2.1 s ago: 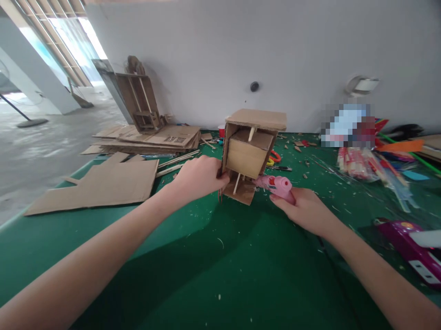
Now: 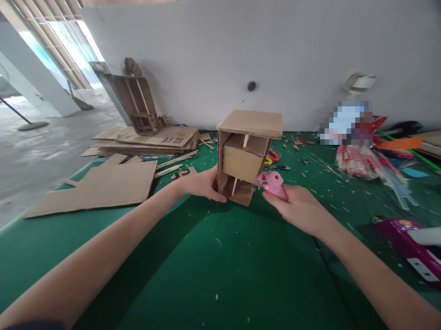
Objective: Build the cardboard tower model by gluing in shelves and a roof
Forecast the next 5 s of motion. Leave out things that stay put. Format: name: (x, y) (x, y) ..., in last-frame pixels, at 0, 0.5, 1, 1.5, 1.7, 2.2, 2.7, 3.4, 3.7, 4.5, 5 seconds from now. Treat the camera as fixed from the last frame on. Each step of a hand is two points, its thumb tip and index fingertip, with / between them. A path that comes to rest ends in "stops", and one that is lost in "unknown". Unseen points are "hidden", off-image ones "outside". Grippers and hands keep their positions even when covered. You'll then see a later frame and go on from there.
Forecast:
pink hot glue gun: (273, 183) (276, 183) (278, 182) (282, 189) (267, 197) (252, 202) (256, 203) (282, 189) (298, 183) (310, 165) (308, 165)
right hand: (263, 193)/(282, 206) (268, 195)/(288, 210) (268, 194)/(289, 210) (274, 206)/(299, 221) (261, 213)/(281, 230) (247, 214)/(258, 226) (251, 214)/(268, 226) (277, 205)/(300, 216) (290, 198)/(316, 210) (298, 179)/(319, 196) (296, 179)/(314, 194)

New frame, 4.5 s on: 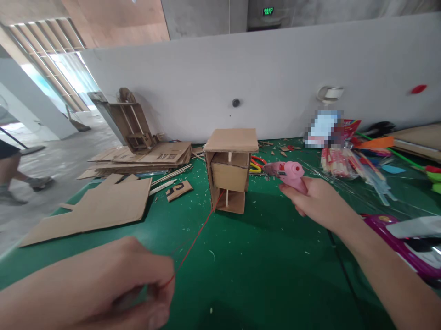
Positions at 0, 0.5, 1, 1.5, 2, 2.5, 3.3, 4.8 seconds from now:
pink hot glue gun: (288, 173) (287, 173) (290, 171) (289, 181) (261, 203) (291, 182) (265, 176) (267, 180)
right hand: (279, 187)/(299, 201) (278, 186)/(294, 199) (281, 181)/(296, 198) (285, 195)/(308, 211) (258, 217)/(261, 225) (284, 193)/(301, 206) (262, 182)/(277, 193) (229, 197)/(230, 201)

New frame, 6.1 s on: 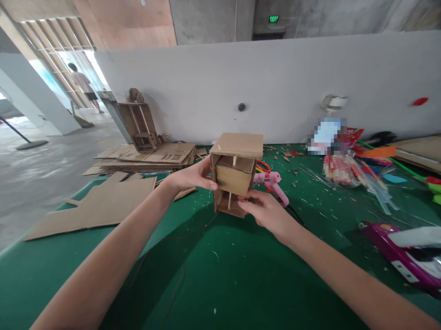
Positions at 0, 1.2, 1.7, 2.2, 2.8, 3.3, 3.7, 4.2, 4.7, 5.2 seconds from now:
cardboard tower model: (234, 176) (234, 176) (228, 173) (222, 167) stops
pink hot glue gun: (272, 183) (272, 183) (272, 183) (272, 183) (272, 183) (272, 183) (271, 177) (258, 197) (247, 198) (247, 198)
thin red string: (200, 237) (272, 233) (274, 242) (275, 251) stops
left hand: (219, 189)/(229, 155) (217, 189)/(228, 152) (211, 185)/(222, 149) (210, 179)/(218, 146) (209, 178)/(218, 149) (209, 177)/(217, 156) (211, 176)/(219, 150) stops
right hand: (238, 202)/(240, 206) (317, 222)/(300, 210) unknown

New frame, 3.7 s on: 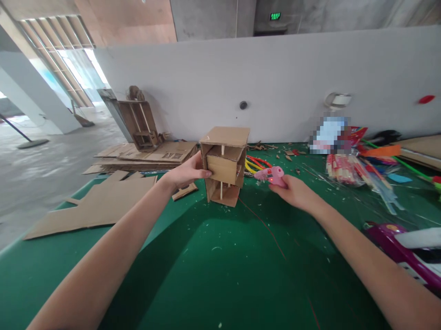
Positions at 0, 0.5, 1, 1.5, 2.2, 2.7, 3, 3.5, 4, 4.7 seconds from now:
pink hot glue gun: (274, 176) (261, 197) (250, 197) (250, 198) (250, 198) (237, 202) (232, 202) (235, 205) stops
left hand: (213, 175)/(221, 148) (213, 176)/(221, 149) (212, 178)/(221, 149) (213, 178)/(222, 149) (213, 179)/(221, 147) (216, 184)/(226, 147) stops
right hand: (271, 184)/(276, 191) (257, 210)/(267, 218) (245, 208)/(251, 214) (245, 208)/(251, 214) (246, 208)/(253, 214) (233, 211)/(228, 207) (229, 212)/(224, 212) (230, 214)/(231, 220) (231, 213)/(231, 217) (234, 215)/(248, 227)

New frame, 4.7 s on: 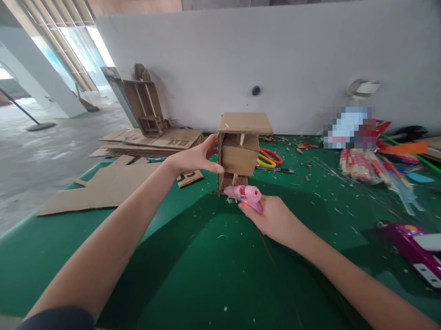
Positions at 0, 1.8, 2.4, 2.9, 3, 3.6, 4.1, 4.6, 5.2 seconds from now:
pink hot glue gun: (247, 195) (293, 175) (264, 178) (253, 178) (253, 178) (250, 178) stops
right hand: (243, 204)/(256, 217) (284, 187)/(290, 195) (256, 188)/(260, 194) (244, 184)/(251, 191) (243, 183)/(250, 191) (240, 183)/(248, 193) (240, 185)/(256, 206) (239, 186)/(249, 202) (238, 186)/(249, 203)

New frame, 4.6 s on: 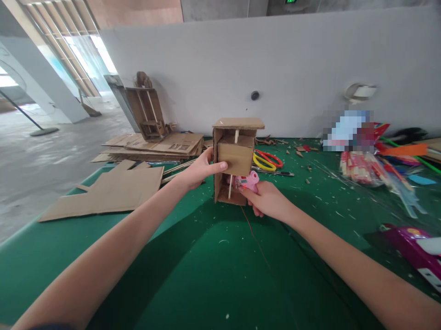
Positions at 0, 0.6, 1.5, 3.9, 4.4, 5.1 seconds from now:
pink hot glue gun: (249, 182) (249, 183) (319, 166) (289, 184) stops
left hand: (227, 166)/(229, 151) (227, 167)/(227, 151) (223, 169)/(221, 148) (199, 176)/(200, 172) (200, 176)/(200, 174) (294, 232)/(294, 222)
right hand: (239, 190)/(250, 206) (239, 190)/(250, 207) (303, 174)/(304, 183) unknown

